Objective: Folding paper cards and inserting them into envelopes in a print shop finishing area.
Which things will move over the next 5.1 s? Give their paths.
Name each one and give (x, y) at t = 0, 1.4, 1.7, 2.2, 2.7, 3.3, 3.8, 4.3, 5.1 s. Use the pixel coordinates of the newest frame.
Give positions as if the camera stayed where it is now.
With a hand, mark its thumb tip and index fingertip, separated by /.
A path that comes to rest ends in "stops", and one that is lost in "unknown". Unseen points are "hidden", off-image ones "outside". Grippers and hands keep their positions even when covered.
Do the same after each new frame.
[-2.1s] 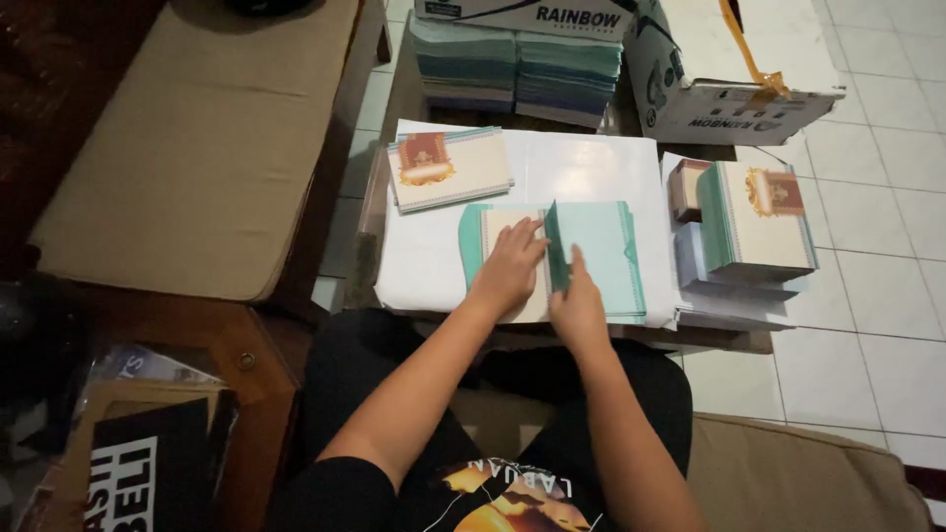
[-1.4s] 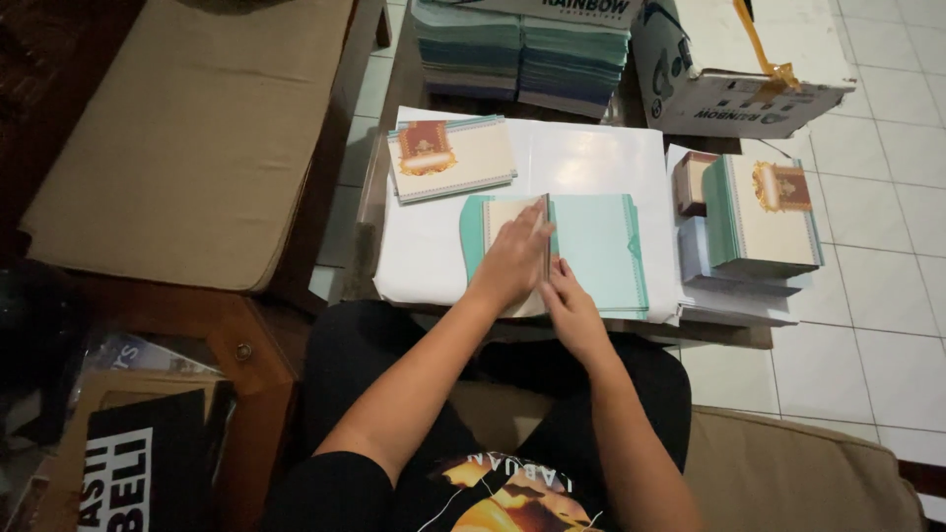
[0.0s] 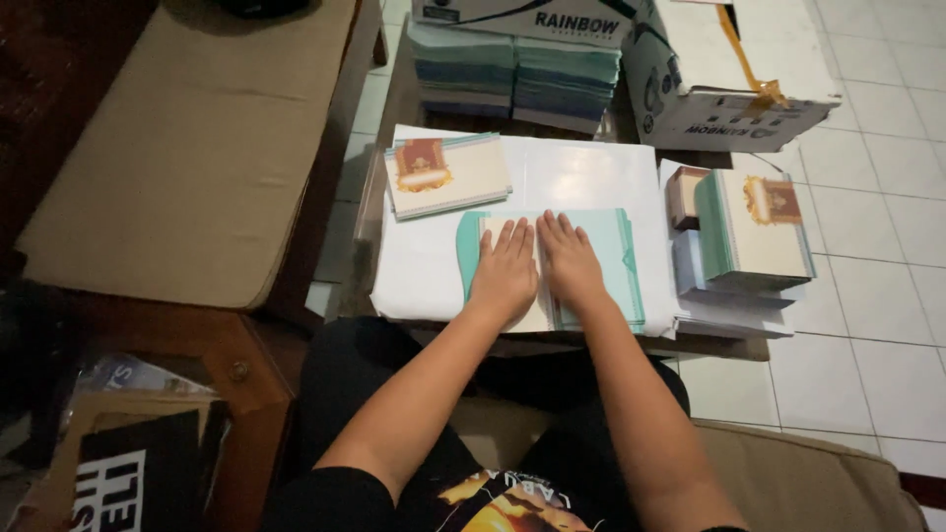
cream and teal invitation card: (520, 273) (447, 168) stops
cream and teal invitation card: hidden (545, 266) (545, 266) (545, 264) (558, 260) (544, 260) (537, 262) (518, 266) (520, 266)
left hand: (530, 261)/(531, 229) (394, 167)/(377, 154) (529, 231)/(524, 220) (559, 282)/(559, 244) (564, 285)/(557, 249) (545, 249)/(549, 259) (543, 251)/(522, 264) (531, 259)/(530, 218) (541, 254)/(544, 222)
right hand: (545, 254)/(538, 220) (563, 268)/(558, 260) (561, 269)/(556, 262) (598, 280)/(603, 263) (619, 283)/(627, 261) (544, 309)/(549, 269) (582, 291)/(591, 264) (563, 306)/(549, 271) (557, 251)/(545, 220)

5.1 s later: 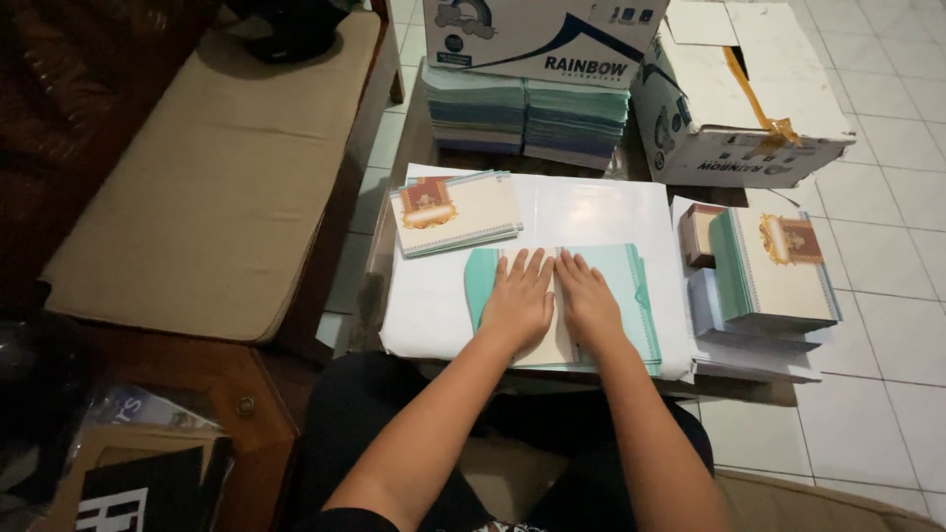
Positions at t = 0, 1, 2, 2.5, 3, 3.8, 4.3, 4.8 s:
left hand: (551, 295)/(553, 262) (545, 370)/(571, 315) (510, 242)/(499, 265) (547, 294)/(556, 267) (541, 287)/(533, 255) (533, 287)/(548, 274) (551, 296)/(553, 295) (539, 289)/(536, 258)
right hand: (568, 291)/(555, 259) (613, 306)/(607, 294) (643, 302)/(596, 298) (565, 342)/(551, 304) (561, 299)/(543, 260) (578, 329)/(589, 291) (586, 319)/(560, 309) (561, 332)/(552, 299)

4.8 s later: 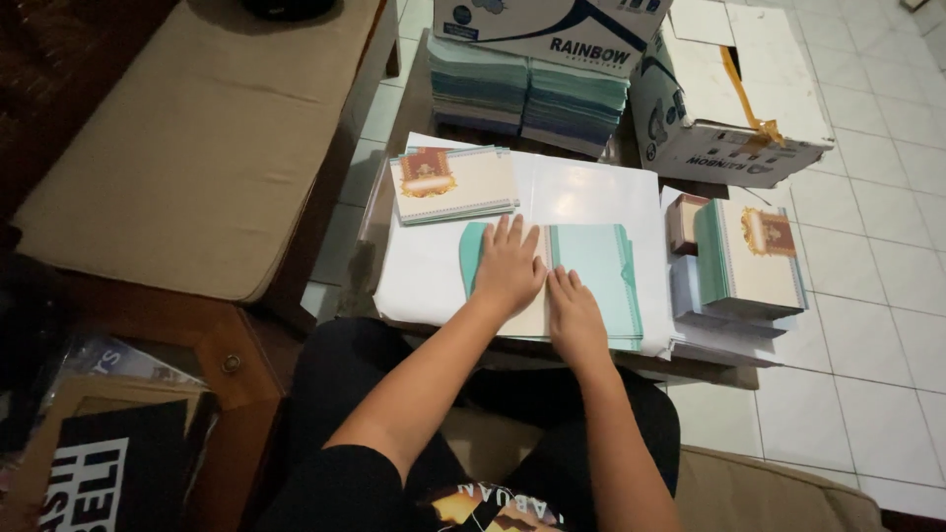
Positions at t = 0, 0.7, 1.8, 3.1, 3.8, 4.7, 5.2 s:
cream and teal invitation card: (519, 281) (522, 279) (522, 280) (459, 182) stops
left hand: (537, 260)/(536, 230) (540, 259)/(539, 230) (555, 283)/(564, 266) (507, 263)/(507, 251) (567, 294)/(568, 257) (553, 287)/(559, 261) (549, 288)/(556, 260)
right hand: (554, 304)/(548, 273) (551, 263)/(544, 232) (566, 272)/(566, 247) (562, 277)/(565, 254) (572, 281)/(571, 256) (461, 361)/(475, 350) (488, 425)/(502, 429)

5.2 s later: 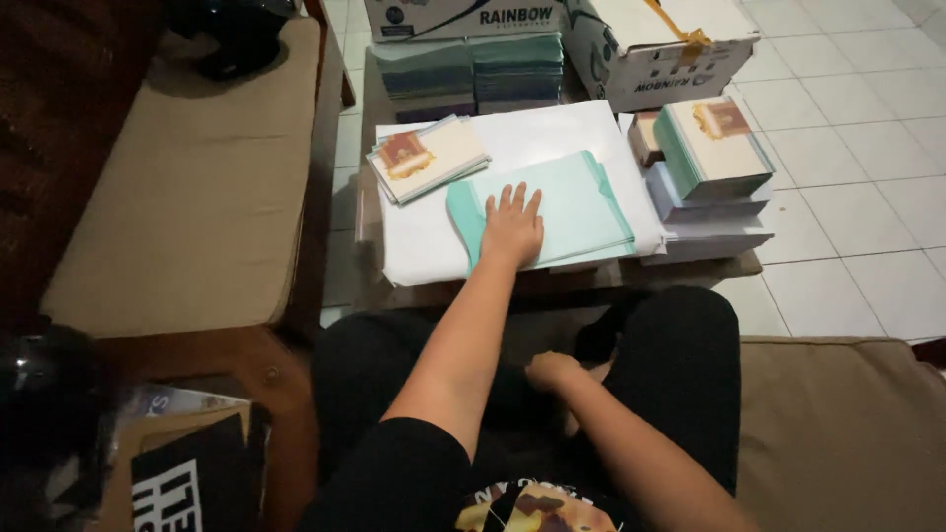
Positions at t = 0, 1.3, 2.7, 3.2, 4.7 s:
stack of unfolded teal card sheets: (544, 214) (544, 214) (541, 228) (548, 193) (549, 200)
left hand: (540, 217)/(539, 194) (532, 226)/(535, 202) (536, 279)/(566, 245) (473, 203)/(452, 189) (485, 212)/(476, 203)
right hand: (524, 372)/(539, 375) (516, 320)/(524, 308) (636, 206)/(610, 222) (633, 193)/(628, 163) (619, 198)/(620, 183)

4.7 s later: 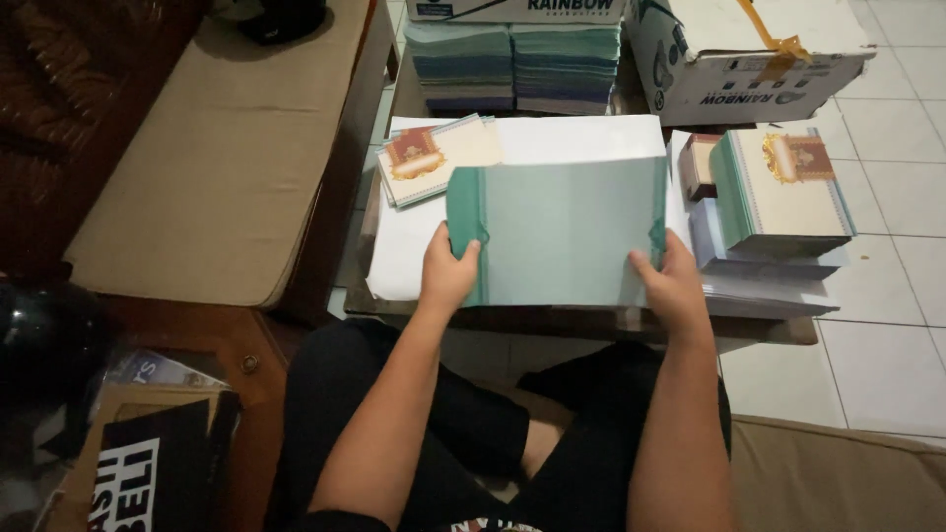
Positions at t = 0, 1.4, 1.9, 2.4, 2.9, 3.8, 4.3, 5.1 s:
cream and teal invitation card: hidden (569, 246) (536, 256) (532, 258) (533, 256) (534, 258) (533, 257) (537, 243)
stack of unfolded teal card sheets: (557, 233) (600, 237) stops
left hand: (475, 240)/(468, 228) (564, 252)/(564, 243) (555, 262)/(558, 231) (555, 241)/(568, 210) (555, 233)/(561, 205) (553, 234)/(561, 206) (537, 300)/(577, 250) (507, 218)/(492, 193)
right hand: (633, 251)/(640, 231) (625, 258)/(596, 239) (587, 272)/(566, 260) (581, 288)/(562, 254) (579, 277)/(566, 243) (581, 293)/(565, 260) (615, 262)/(594, 237) (614, 237)/(576, 231)

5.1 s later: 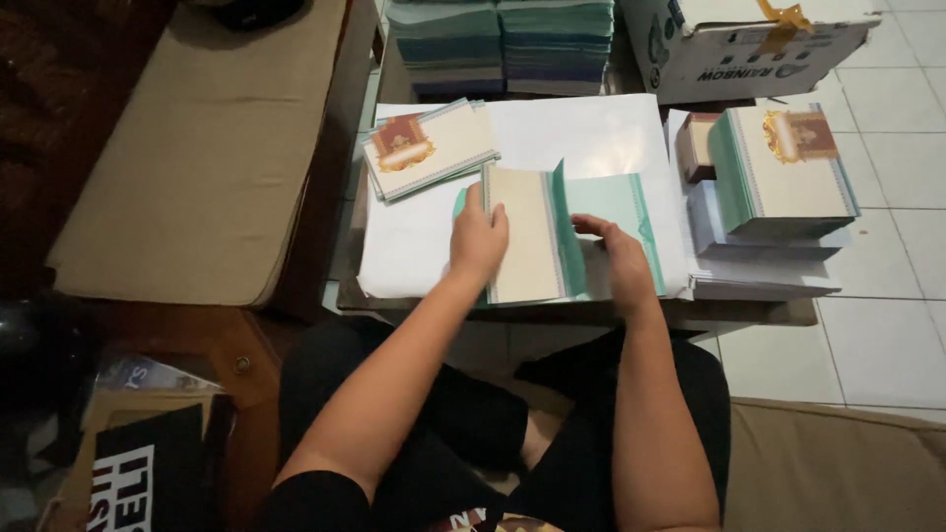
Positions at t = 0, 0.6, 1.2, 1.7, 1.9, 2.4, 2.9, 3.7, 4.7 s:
cream and teal invitation card: (531, 233) (526, 248) (524, 250) (522, 251) (524, 250) (540, 246) (538, 244) (517, 250) (525, 248)
left hand: (499, 208)/(483, 182) (544, 234)/(546, 200) (541, 235)/(532, 197) (531, 233)/(528, 197) (523, 234)/(529, 203) (552, 249)/(567, 230) (552, 244)/(558, 237) (537, 235)/(539, 202) (537, 232)/(527, 193)
right hand: (611, 226)/(571, 220) (568, 252)/(548, 216) (577, 273)/(552, 235) (573, 273)/(553, 232) (551, 275)/(563, 246) (592, 276)/(606, 225) (591, 260)/(585, 228) (567, 269)/(549, 240) (542, 227)/(533, 187)

